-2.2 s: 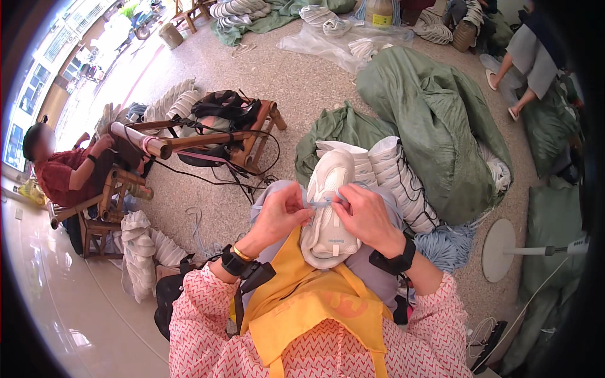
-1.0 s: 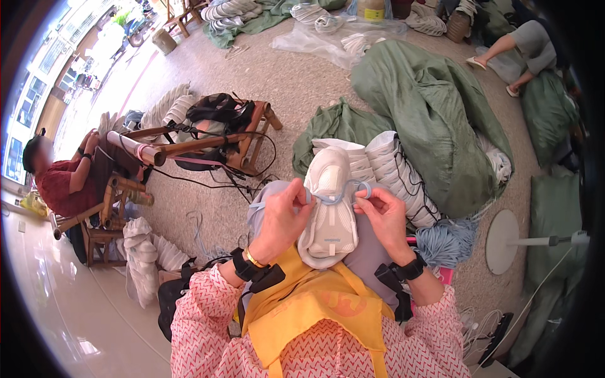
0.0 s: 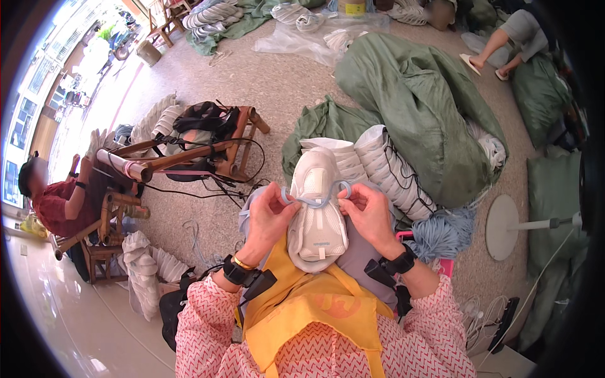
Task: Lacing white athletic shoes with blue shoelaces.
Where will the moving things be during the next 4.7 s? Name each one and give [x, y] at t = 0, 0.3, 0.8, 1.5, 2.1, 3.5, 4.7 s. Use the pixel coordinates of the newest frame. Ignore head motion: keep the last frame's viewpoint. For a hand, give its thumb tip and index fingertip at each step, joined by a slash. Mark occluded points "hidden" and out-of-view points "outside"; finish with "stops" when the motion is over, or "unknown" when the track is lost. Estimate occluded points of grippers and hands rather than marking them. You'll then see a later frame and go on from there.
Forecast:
light blue shoelace: [316, 202] [314, 202] [315, 202] [314, 204] [311, 202] [308, 211] [315, 206]
left hand: [298, 205]/[283, 203] [300, 205]/[284, 203] [301, 206]/[291, 204] [307, 214]/[297, 206] [304, 218]/[297, 207] [297, 210]/[293, 201] [171, 203]/[173, 213]
right hand: [343, 199]/[341, 196] [337, 200]/[341, 197] [336, 212]/[339, 202] [341, 215]/[339, 205] [329, 216]/[330, 212] [337, 231]/[345, 233] [484, 218]/[484, 224]

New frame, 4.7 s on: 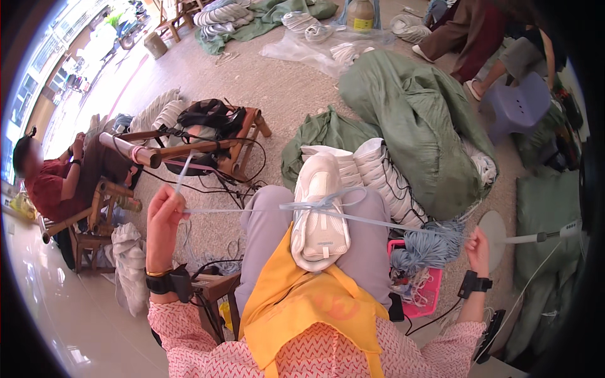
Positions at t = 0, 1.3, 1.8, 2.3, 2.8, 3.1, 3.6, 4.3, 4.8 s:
left hand: [177, 193]/[178, 203] [294, 215]/[287, 212] [306, 220]/[300, 216] [306, 227]/[299, 224] [284, 233]/[276, 227] [230, 242]/[221, 235] [193, 250]/[185, 245] [296, 226]/[290, 221] [286, 230]/[280, 228]
right hand: [472, 227]/[472, 232] [376, 240]/[380, 239] [395, 228]/[392, 225] [333, 210]/[332, 205] [352, 203]/[349, 198] [350, 197]/[350, 192] [342, 214]/[340, 207] [337, 223]/[342, 214] [340, 224]/[340, 220]

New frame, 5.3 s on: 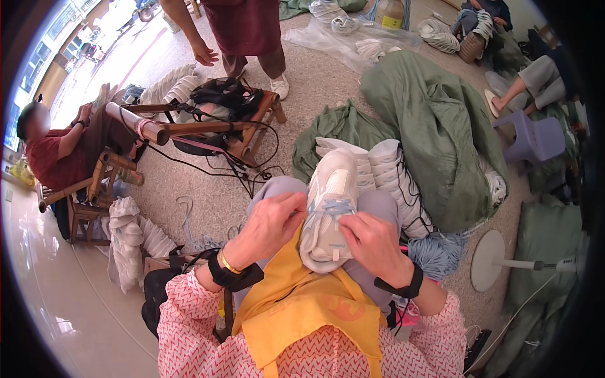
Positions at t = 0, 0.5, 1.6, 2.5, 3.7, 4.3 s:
left hand: [303, 214]/[297, 212] [302, 211]/[299, 207] [183, 194]/[178, 194] [135, 190]/[134, 192] [228, 205]/[223, 204] [297, 230]/[287, 229]
right hand: [347, 229]/[344, 220] [349, 228]/[335, 207] [467, 233]/[466, 226] [489, 242]/[489, 237] [463, 211]/[456, 211] [371, 235]/[368, 232]

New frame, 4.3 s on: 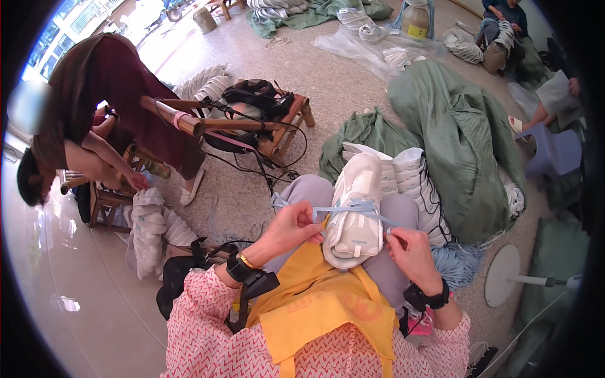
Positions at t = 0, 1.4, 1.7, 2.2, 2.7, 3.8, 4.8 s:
left hand: [321, 227]/[311, 225] [336, 208]/[326, 201] [335, 209]/[323, 205] [342, 205]/[331, 202] [336, 208]/[326, 203] [339, 211]/[332, 207] [345, 221]/[340, 209]
right hand: [391, 236]/[388, 233] [366, 217]/[363, 208] [385, 215]/[381, 202] [394, 220]/[388, 214] [385, 213]/[384, 204] [377, 223]/[380, 212] [381, 221]/[379, 215]

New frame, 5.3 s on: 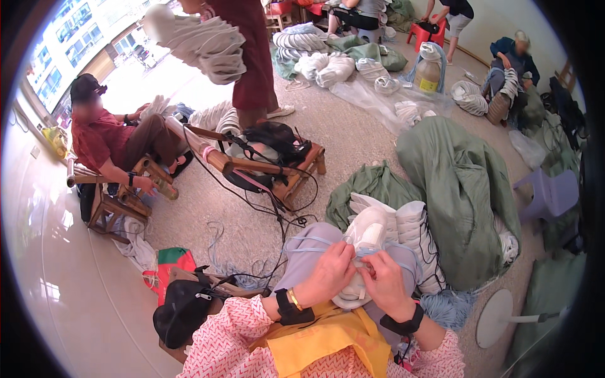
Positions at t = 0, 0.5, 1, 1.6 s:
white shoe upper: [360, 255] [362, 256] [373, 253] [363, 257]
light blue shoelace: [364, 251] [364, 253] [375, 267] [364, 257]
left hand: [350, 263]/[351, 255] [349, 262]/[349, 256] [370, 272]/[373, 265] [312, 245]/[303, 255]
right hand: [362, 269]/[365, 262] [370, 266]/[374, 264] [383, 274]/[384, 273] [456, 284]/[455, 287]

